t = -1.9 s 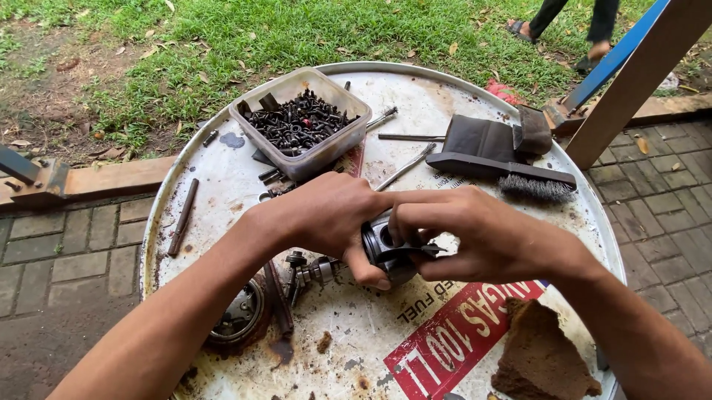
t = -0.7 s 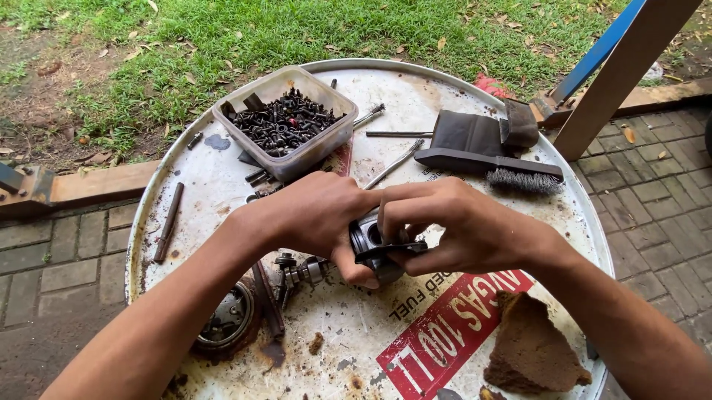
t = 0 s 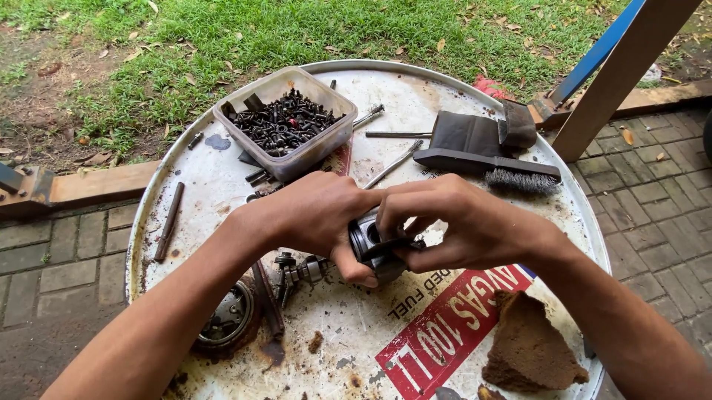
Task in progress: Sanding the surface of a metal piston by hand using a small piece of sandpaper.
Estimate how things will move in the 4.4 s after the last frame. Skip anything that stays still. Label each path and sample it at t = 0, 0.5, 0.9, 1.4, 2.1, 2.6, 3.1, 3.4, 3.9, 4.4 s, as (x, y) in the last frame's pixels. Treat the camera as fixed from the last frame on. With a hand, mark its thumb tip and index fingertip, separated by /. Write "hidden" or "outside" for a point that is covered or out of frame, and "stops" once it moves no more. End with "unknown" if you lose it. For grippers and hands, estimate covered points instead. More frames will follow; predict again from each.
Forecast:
small dark piece of sandpaper: (393, 244) (410, 244) (418, 224) (396, 236) (408, 238) (408, 240) (397, 240) (401, 237) stops
right hand: (401, 253)/(390, 244) (405, 235)/(395, 242) (408, 242)/(392, 234) (396, 252)/(389, 236) (400, 252)/(411, 242) (400, 255)/(402, 241) (396, 260)/(390, 243) (397, 260)/(403, 247) (402, 254)/(402, 243) (395, 252)/(397, 243)

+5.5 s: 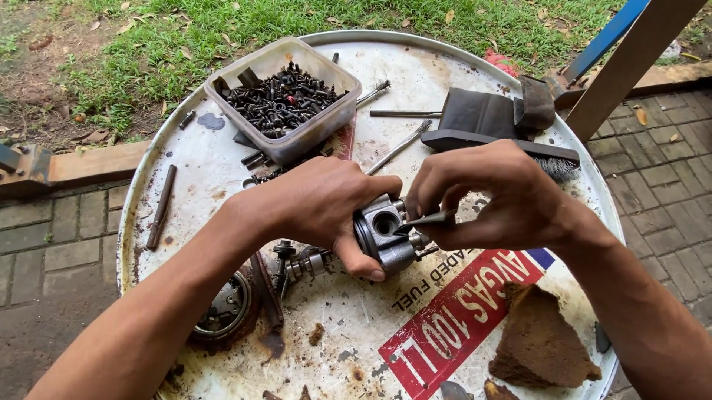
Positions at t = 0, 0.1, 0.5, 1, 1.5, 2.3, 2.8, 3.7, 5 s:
small dark piece of sandpaper: (426, 221) (430, 215) (414, 228) (406, 243) (406, 239) (406, 243) (392, 249) (419, 239) (426, 225)
left hand: (379, 284)/(362, 207) (378, 281)/(362, 208) (380, 283)/(362, 211) (379, 284)/(363, 205) (379, 287)/(366, 203) (382, 285)/(363, 208) (370, 290)/(365, 205) (382, 282)/(377, 210) (382, 282)/(365, 206)
right hand: (418, 234)/(419, 218) (422, 227)/(400, 210) (412, 244)/(409, 231) (409, 257)/(400, 234) (414, 241)/(404, 225) (422, 241)/(411, 233) (396, 248)/(391, 241) (417, 261)/(411, 235) (416, 242)/(402, 227)

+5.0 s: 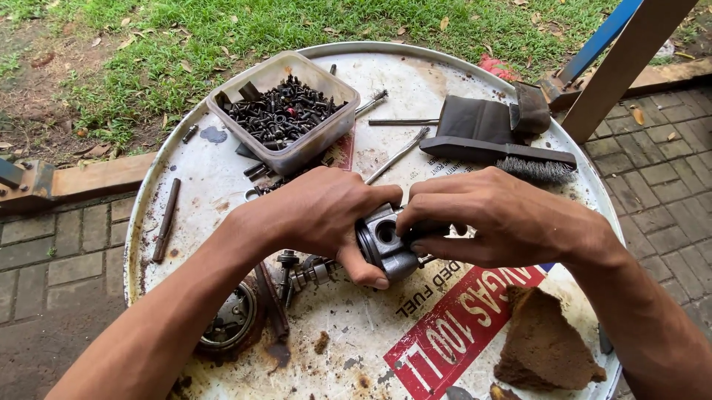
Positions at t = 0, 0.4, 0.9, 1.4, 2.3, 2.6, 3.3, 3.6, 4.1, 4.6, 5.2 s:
small dark piece of sandpaper: (426, 231) (429, 238) (429, 240) (428, 244) (439, 233) (444, 207) (428, 245) (426, 244) (440, 231) (440, 238) (420, 240)
left hand: (384, 288)/(366, 214) (385, 287)/(368, 216) (385, 289)/(370, 215) (383, 296)/(371, 212) (389, 292)/(368, 212) (383, 299)/(372, 213) (387, 297)/(369, 213) (385, 296)/(368, 211) (386, 295)/(367, 213) (386, 296)/(362, 220) (385, 292)/(382, 212)
right hand: (417, 248)/(403, 234) (421, 243)/(415, 240) (416, 246)/(413, 239) (408, 258)/(406, 247) (418, 259)/(417, 241) (416, 222)/(412, 213) (409, 254)/(402, 243) (410, 258)/(400, 243) (423, 248)/(410, 237) (418, 250)/(406, 237) (404, 256)/(391, 239)

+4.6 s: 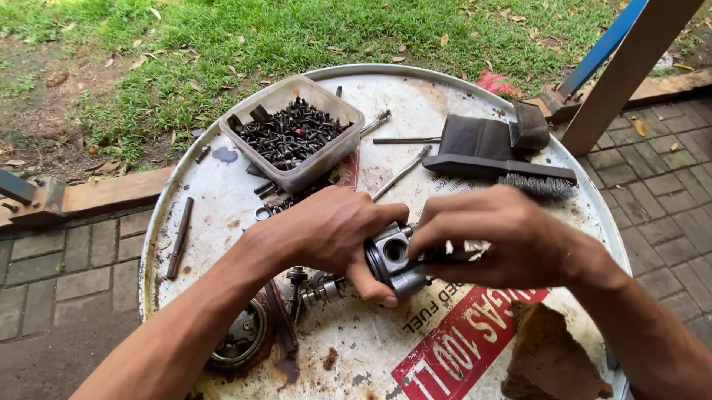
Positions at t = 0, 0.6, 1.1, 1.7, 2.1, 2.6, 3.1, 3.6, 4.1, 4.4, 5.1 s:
metal piston: (396, 260) (392, 265) (385, 274) (392, 282) (387, 283) (389, 280) (381, 274) (391, 281) stops
small dark piece of sandpaper: (443, 257) (424, 258) (403, 258) (397, 265) (394, 267) (413, 262) (408, 263) (414, 263) (400, 264) (398, 262) (398, 269)
left hand: (392, 312)/(367, 238) (391, 308)/(386, 229) (390, 312)/(360, 242) (388, 310)/(359, 249) (379, 314)/(383, 238) (388, 313)/(359, 243) (383, 314)/(368, 239) (386, 312)/(349, 243) (389, 311)/(362, 246) (387, 311)/(358, 248) (387, 312)/(372, 244)
right hand: (423, 268)/(410, 255) (409, 273)/(397, 257) (399, 293)/(363, 259) (378, 286)/(356, 260) (377, 283)/(357, 263) (399, 281)/(370, 262) (392, 282)/(370, 265) (391, 281)/(376, 271) (377, 286)/(366, 269) (376, 288)/(362, 271) (376, 288)/(351, 272)

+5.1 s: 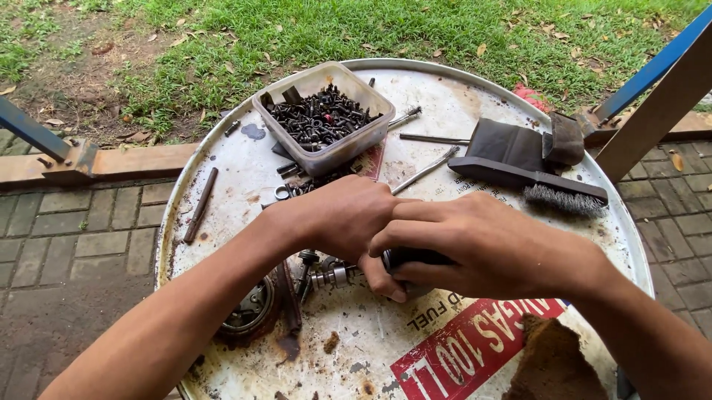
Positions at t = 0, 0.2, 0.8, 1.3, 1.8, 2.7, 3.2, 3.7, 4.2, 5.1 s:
small dark piece of sandpaper: (418, 258) (432, 249) (439, 250) (413, 262) (440, 255) (433, 256) (435, 246) (429, 255) (434, 248) (418, 259)
left hand: (398, 303)/(391, 235) (399, 303)/(374, 233) (400, 304)/(401, 233) (398, 299)/(397, 232) (402, 302)/(374, 237) (398, 302)/(385, 238) (396, 304)/(381, 236) (395, 306)/(380, 238) (397, 306)/(382, 235) (392, 308)/(389, 237)
right hand: (394, 274)/(370, 255) (405, 274)/(377, 254) (414, 273)/(391, 261) (389, 271)/(370, 258) (417, 275)/(375, 250) (406, 277)/(377, 258) (415, 268)/(387, 247) (408, 275)/(378, 250) (413, 273)/(388, 250) (398, 282)/(372, 252)

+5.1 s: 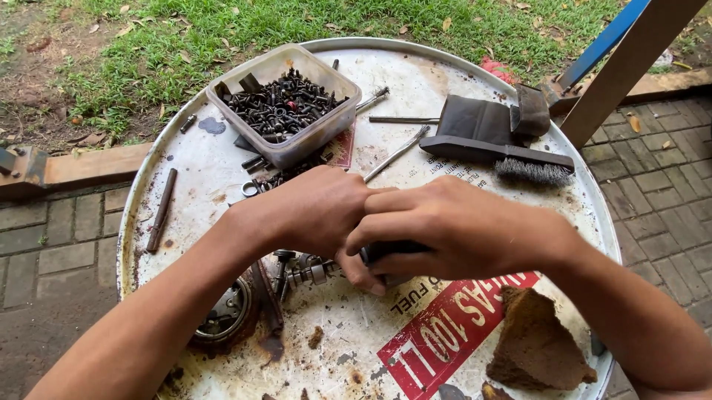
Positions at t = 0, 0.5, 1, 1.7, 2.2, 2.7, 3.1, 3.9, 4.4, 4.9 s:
metal piston: (382, 264) (388, 248) (384, 250) (385, 256) (382, 259) (382, 259) (380, 259) (378, 258) (376, 262) (371, 257)
small dark piece of sandpaper: (395, 249) (429, 176) (415, 226) (415, 239) (410, 257) (411, 251) (405, 254) (411, 253) (404, 251) (399, 242)
left hand: (375, 298)/(367, 227) (382, 297)/(371, 223) (382, 286)/(388, 231) (374, 299)/(368, 215) (376, 276)/(349, 234) (374, 257)/(357, 230) (385, 277)/(358, 232) (387, 307)/(361, 241) (380, 298)/(363, 244) (382, 305)/(357, 242)
right hand: (377, 274)/(348, 246) (396, 191)/(380, 168) (409, 249)/(393, 237) (395, 250)/(405, 239) (388, 256)/(397, 248) (387, 259)/(385, 252) (382, 258)/(394, 249) (399, 265)/(397, 252) (395, 273)/(358, 239) (391, 254)/(368, 244)

